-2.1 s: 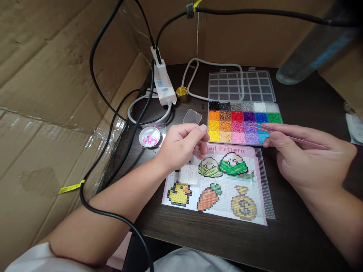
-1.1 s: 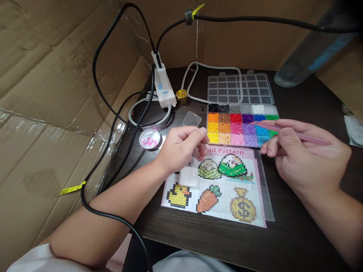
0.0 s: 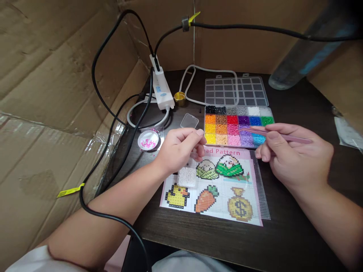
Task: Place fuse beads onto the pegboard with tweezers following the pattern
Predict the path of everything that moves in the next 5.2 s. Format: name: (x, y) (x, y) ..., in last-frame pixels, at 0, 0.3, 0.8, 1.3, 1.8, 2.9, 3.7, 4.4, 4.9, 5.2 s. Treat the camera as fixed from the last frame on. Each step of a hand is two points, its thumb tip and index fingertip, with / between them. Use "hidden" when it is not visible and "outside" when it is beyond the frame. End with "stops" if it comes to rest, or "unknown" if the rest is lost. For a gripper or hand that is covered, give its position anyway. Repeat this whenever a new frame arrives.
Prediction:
pink tweezers: (278, 135) (277, 135) (278, 135) (277, 135) (277, 136) hidden (256, 152) (252, 157) stops

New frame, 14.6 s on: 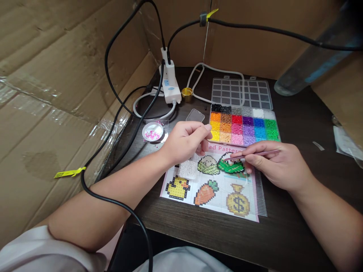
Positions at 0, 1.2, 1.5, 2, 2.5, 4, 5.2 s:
pink tweezers: (255, 154) (253, 154) (254, 151) (282, 133) (314, 119) (251, 137) (262, 146)
right hand: (242, 156)/(240, 157) (244, 155)/(241, 156) (246, 153)/(244, 152) (281, 130)/(269, 128) (302, 114)/(297, 112) (244, 137)/(238, 135) (250, 147)/(243, 145)

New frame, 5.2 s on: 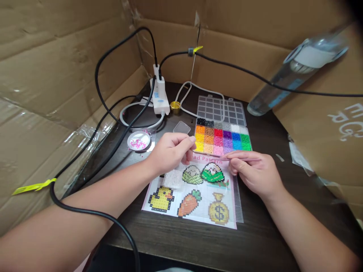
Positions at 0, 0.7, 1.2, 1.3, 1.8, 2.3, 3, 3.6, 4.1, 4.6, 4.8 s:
pink tweezers: (238, 159) (232, 167) (231, 167) (231, 167) (231, 167) (231, 167) (231, 166) (254, 149) (252, 151) (250, 149) (250, 148)
right hand: (229, 159)/(224, 158) (222, 168)/(217, 168) (221, 168)/(216, 169) (222, 168)/(216, 168) (221, 169)/(217, 168) (222, 169)/(217, 168) (223, 168)/(218, 167) (257, 148)/(252, 147) (252, 149)/(249, 148) (253, 146)/(249, 145) (253, 146)/(249, 144)

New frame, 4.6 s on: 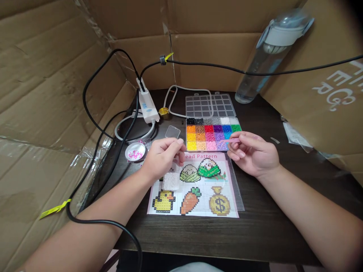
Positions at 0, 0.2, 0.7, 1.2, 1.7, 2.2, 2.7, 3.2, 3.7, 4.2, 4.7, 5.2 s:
pink tweezers: (236, 141) (236, 139) (235, 141) (235, 143) (232, 141) (231, 138) (233, 148) (206, 185) (198, 189) stops
right hand: (237, 137)/(235, 136) (237, 137)/(234, 135) (237, 140)/(235, 137) (238, 144)/(234, 139) (234, 139)/(230, 137) (233, 136)/(228, 135) (222, 152)/(218, 150) (195, 186)/(187, 186) (191, 190)/(181, 192) stops

